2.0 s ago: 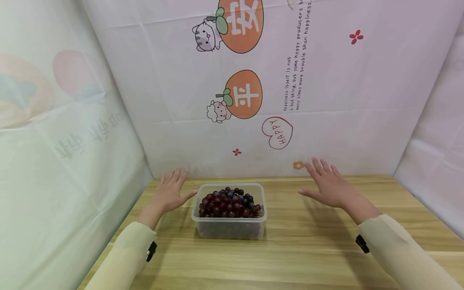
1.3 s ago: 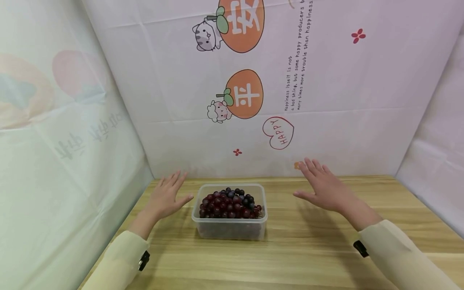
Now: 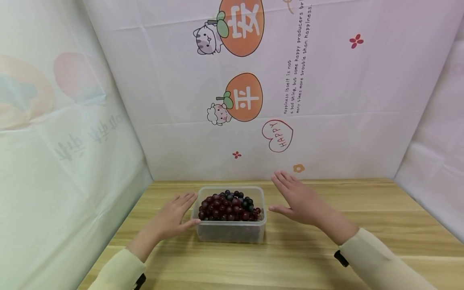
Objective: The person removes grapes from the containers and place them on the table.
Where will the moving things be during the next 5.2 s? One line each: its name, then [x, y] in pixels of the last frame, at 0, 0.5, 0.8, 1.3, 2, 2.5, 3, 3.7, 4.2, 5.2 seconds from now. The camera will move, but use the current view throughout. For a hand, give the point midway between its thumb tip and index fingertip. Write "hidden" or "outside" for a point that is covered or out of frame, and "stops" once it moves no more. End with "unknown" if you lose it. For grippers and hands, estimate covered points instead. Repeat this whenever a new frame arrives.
right hand: [275, 192] [264, 196] [254, 198] [242, 201] [238, 207] [234, 208] [230, 208] [233, 211] [233, 208] [233, 206]

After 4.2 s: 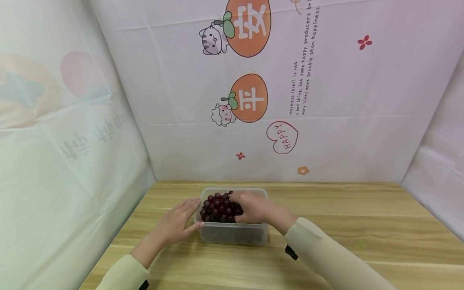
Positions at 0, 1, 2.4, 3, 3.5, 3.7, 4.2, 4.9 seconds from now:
bunch of red grapes: [223, 209] [225, 207] [227, 198] [227, 192] [229, 184] [231, 180] [241, 166] [259, 157]
right hand: [236, 210] [237, 208] [240, 196] [241, 191] [243, 184] [245, 181] [258, 167] [277, 157]

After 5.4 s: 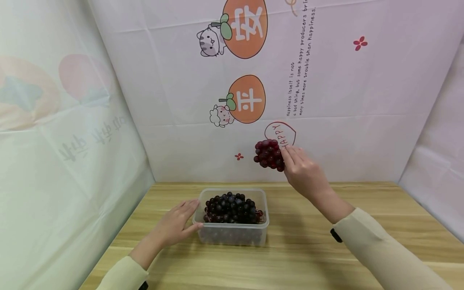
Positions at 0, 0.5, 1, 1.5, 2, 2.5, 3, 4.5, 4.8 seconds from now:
bunch of red grapes: [272, 155] [279, 156] [286, 159] [288, 163] [288, 169] [285, 174] [283, 177] [282, 185] [281, 188]
right hand: [289, 155] [297, 154] [303, 157] [305, 160] [304, 166] [301, 171] [298, 174] [298, 184] [294, 185]

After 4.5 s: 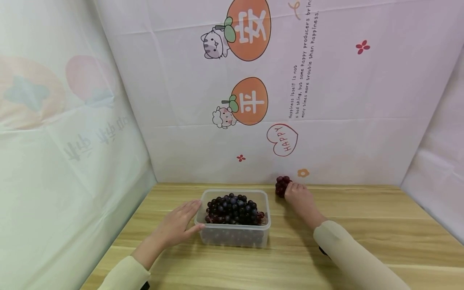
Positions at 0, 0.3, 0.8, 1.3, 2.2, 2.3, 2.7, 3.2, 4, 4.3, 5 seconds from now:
bunch of red grapes: [284, 187] [283, 189] [283, 193] [282, 194] [282, 194] [281, 195] [287, 200] stops
right hand: [299, 186] [296, 187] [293, 192] [291, 196] [288, 199] [288, 197] [285, 188] [271, 188] [245, 198] [242, 202] [243, 213]

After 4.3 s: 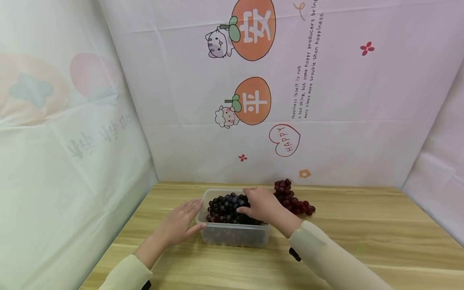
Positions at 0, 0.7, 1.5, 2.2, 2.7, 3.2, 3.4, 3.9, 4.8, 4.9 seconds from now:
bunch of black grapes: [233, 205] [233, 205] [230, 205] [230, 206] [231, 205] [232, 203] [233, 202] [234, 200] [237, 194] [237, 194]
right hand: [244, 202] [245, 213] [240, 209] [239, 206] [240, 202] [240, 199] [241, 198] [243, 197] [246, 193] [247, 192]

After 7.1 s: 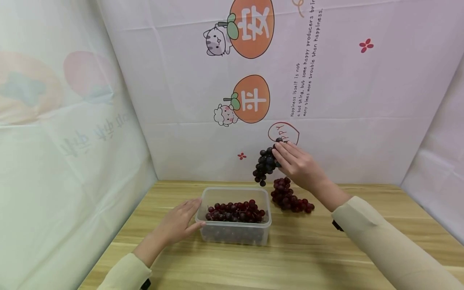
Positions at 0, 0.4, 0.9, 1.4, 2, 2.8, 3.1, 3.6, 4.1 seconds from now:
bunch of black grapes: [269, 161] [283, 158] [300, 158] [319, 161] [332, 167] [333, 179] [333, 183] [334, 186] [335, 189]
right hand: [280, 156] [293, 154] [312, 154] [330, 157] [343, 162] [344, 172] [344, 178] [345, 184] [348, 190]

